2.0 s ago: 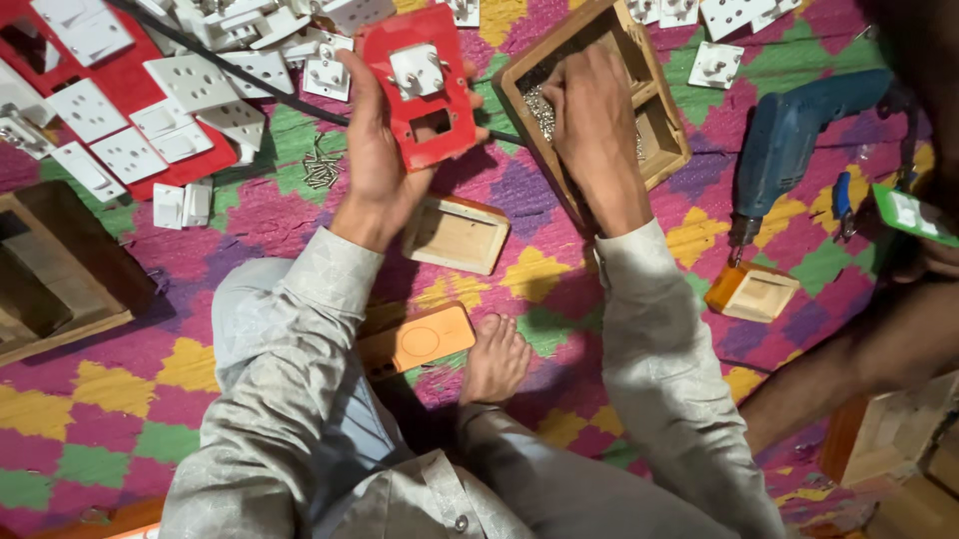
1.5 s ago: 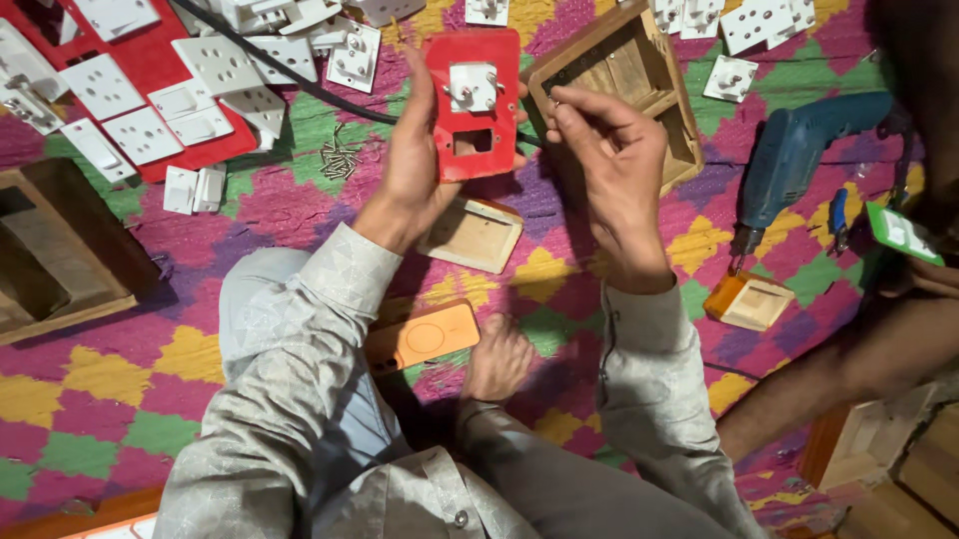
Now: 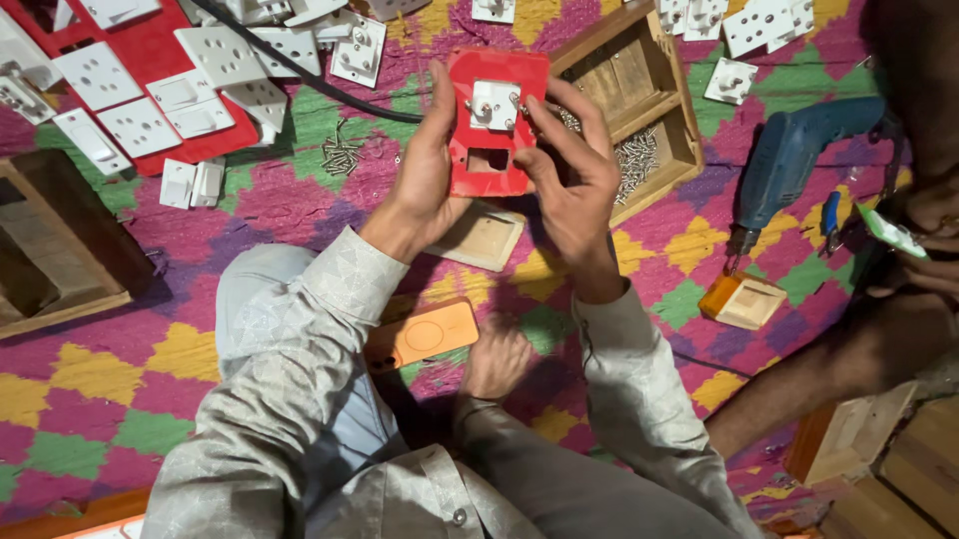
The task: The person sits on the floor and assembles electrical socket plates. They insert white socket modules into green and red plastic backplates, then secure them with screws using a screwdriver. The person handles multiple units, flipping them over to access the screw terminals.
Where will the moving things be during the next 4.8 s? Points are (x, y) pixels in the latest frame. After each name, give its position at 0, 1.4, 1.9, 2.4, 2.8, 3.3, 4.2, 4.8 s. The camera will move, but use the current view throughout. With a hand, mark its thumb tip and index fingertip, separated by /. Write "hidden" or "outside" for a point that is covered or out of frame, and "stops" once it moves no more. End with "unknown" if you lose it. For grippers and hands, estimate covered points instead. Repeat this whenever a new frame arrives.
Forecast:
red plate with white socket: (496, 123) (496, 127) (444, 119) (409, 113) (411, 112) (391, 83) (342, 105) (401, 101)
smartphone in orange case: (421, 334) (421, 334) (414, 334) (572, 307) (642, 252) (841, 399) hidden hidden
right hand: (517, 146)/(528, 105) (530, 150)/(536, 146) (448, 346)/(402, 325) (567, 392)/(550, 329) (594, 327)/(626, 235) (795, 452)/(752, 335) (545, 346)/(535, 274) (493, 321)/(509, 301)

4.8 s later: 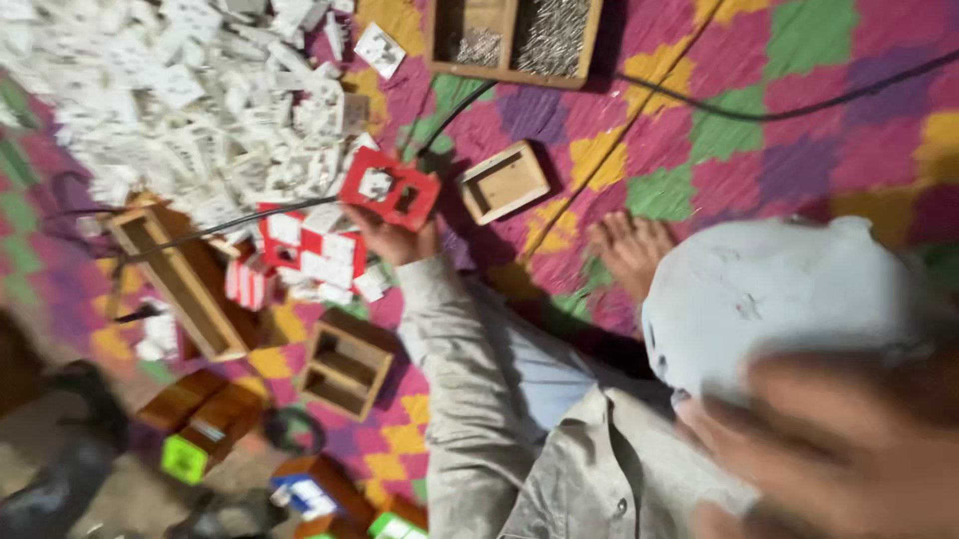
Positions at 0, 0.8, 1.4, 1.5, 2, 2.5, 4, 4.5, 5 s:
red plate with white socket: (388, 189) (329, 223) (426, 127) (434, 119) (439, 108) (424, 110) (531, 130) (512, 170) (494, 158)
white switch module: hidden hidden (507, 86) (519, 90) (567, 119) (559, 109) (553, 121) (516, 157) (494, 143)
left hand: (345, 216)/(365, 173) (309, 251)/(327, 204) (420, 147)/(383, 128) (429, 137)/(393, 121) (445, 129)/(402, 117) (427, 131)/(391, 120) (472, 135)/(414, 101) (529, 179)/(499, 171) (498, 160)/(480, 158)
right hand: (587, 245)/(583, 219) (621, 261)/(636, 262) (618, 264)/(623, 253) (617, 262)/(619, 251) (615, 264)/(617, 256) (617, 267)/(629, 255) (620, 263)/(640, 244) stops

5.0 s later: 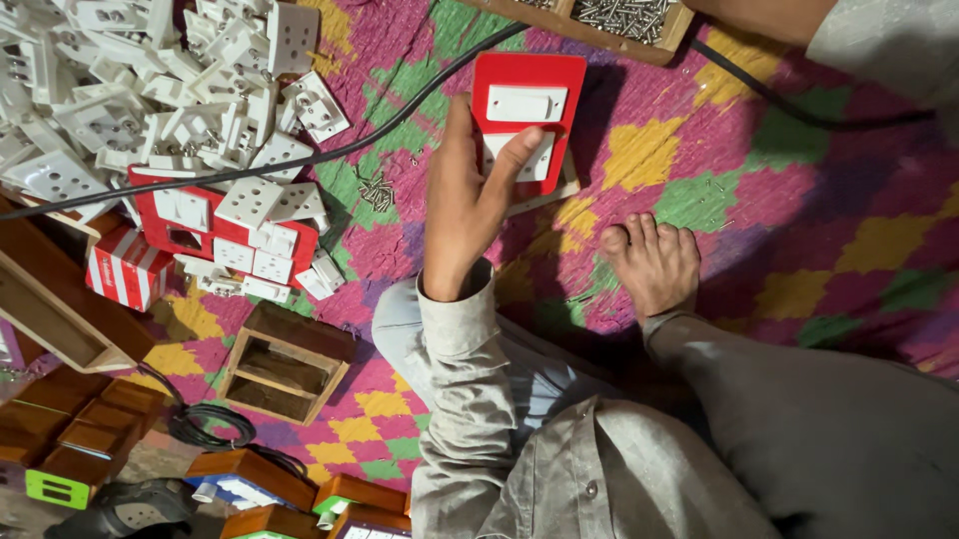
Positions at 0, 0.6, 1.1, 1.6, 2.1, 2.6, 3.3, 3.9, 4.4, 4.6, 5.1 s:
red plate with white socket: (523, 124) (529, 128) (517, 125) (513, 126) (538, 125) (555, 97) (330, 125) (363, 108) (376, 108) (382, 108) (403, 111)
white switch module: (526, 103) (533, 107) (514, 104) (512, 102) (537, 105) (556, 81) (311, 105) (345, 86) (363, 85) (368, 85) (392, 84)
left hand: (532, 130)/(500, 119) (547, 122)/(501, 129) (541, 118)/(488, 120) (548, 115)/(491, 119) (558, 123)/(495, 118) (603, 148)/(506, 59) (272, 172)/(295, 84) (288, 148)/(332, 61) (299, 150)/(340, 82) (307, 147)/(345, 74) (322, 143)/(371, 80)

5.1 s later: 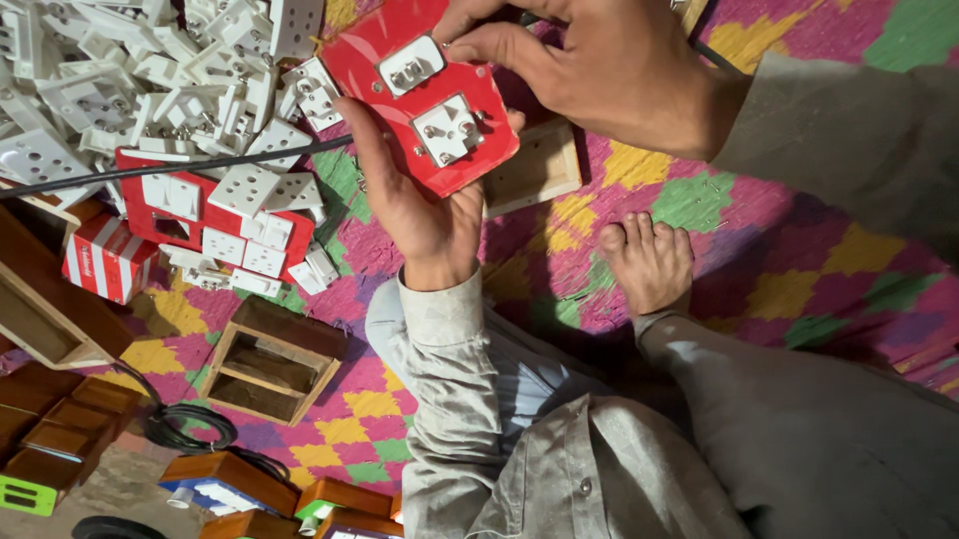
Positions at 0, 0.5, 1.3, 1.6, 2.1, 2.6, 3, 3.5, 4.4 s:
white switch module: (411, 64) (412, 71) (406, 69) (406, 71) (414, 69) (405, 70) (389, 70) stops

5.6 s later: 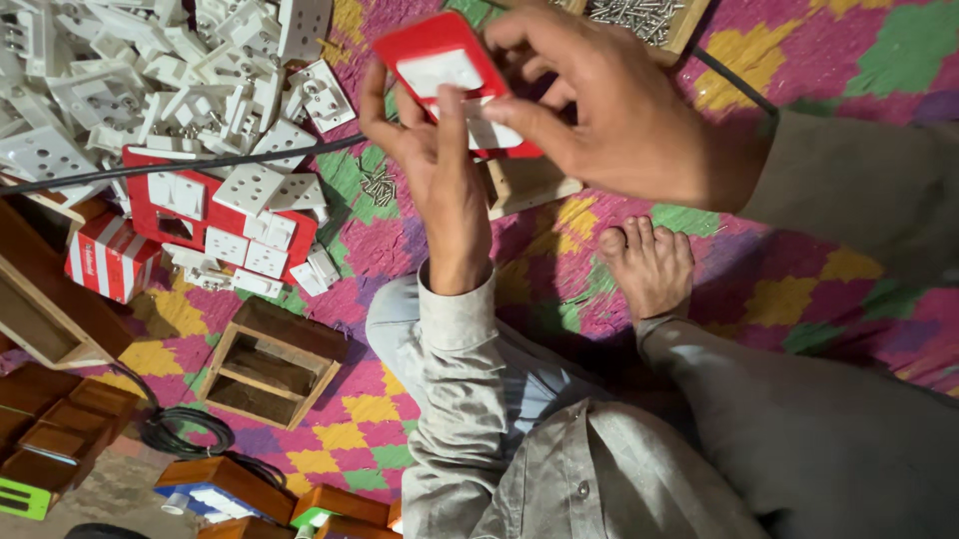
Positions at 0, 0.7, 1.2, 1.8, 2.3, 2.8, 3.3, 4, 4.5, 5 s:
red plate with white socket: (457, 90) (484, 88) (475, 89) (494, 89) (493, 89) (496, 97) (536, 85) (402, 88) (393, 92) (411, 98)
white switch module: (441, 72) (467, 68) (466, 74) (490, 75) (488, 72) (488, 79) (513, 38) (425, 68) (428, 70) (451, 73)
left hand: (447, 98)/(391, 54) (466, 91)/(426, 72) (473, 87)/(425, 84) (500, 90)/(437, 76) (496, 87)/(442, 85) (500, 96)/(448, 91) (623, 130)/(533, 28) (362, 146)/(387, 62) (307, 142)/(369, 40) (306, 137)/(395, 32)

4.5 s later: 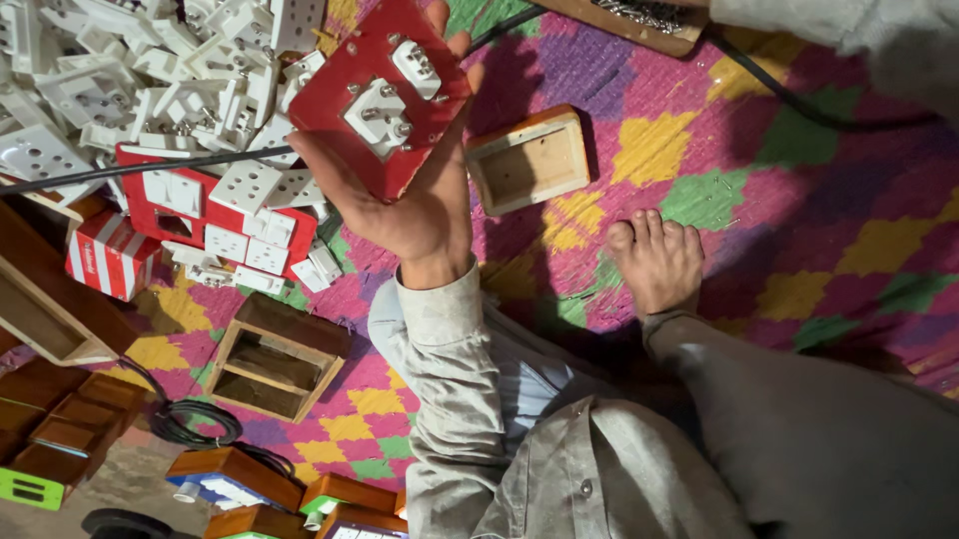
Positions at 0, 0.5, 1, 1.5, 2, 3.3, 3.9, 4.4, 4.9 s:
red plate with white socket: (381, 93) (400, 98) (445, 110) (441, 112) (437, 114) (455, 115) (456, 118) (436, 111) (434, 118)
white switch module: (417, 69) (440, 72) (490, 102) (489, 105) (486, 103) (503, 110) (505, 116) (486, 109) (482, 113)
left hand: (291, 148)/(354, 39) (291, 143)/(382, 29) (322, 112)/(436, 48) (327, 112)/(431, 50) (322, 112)/(430, 52) (333, 101)/(439, 51) (333, 103)/(433, 53) (317, 108)/(437, 53) (315, 115)/(426, 55)
right hand: (623, 230)/(639, 213) (622, 228)/(637, 211) (612, 231)/(628, 213) (613, 232)/(628, 217) (611, 226)/(633, 209) (614, 231)/(636, 211) (614, 231)/(634, 209) (613, 232)/(634, 213) (544, 99)/(518, 71)

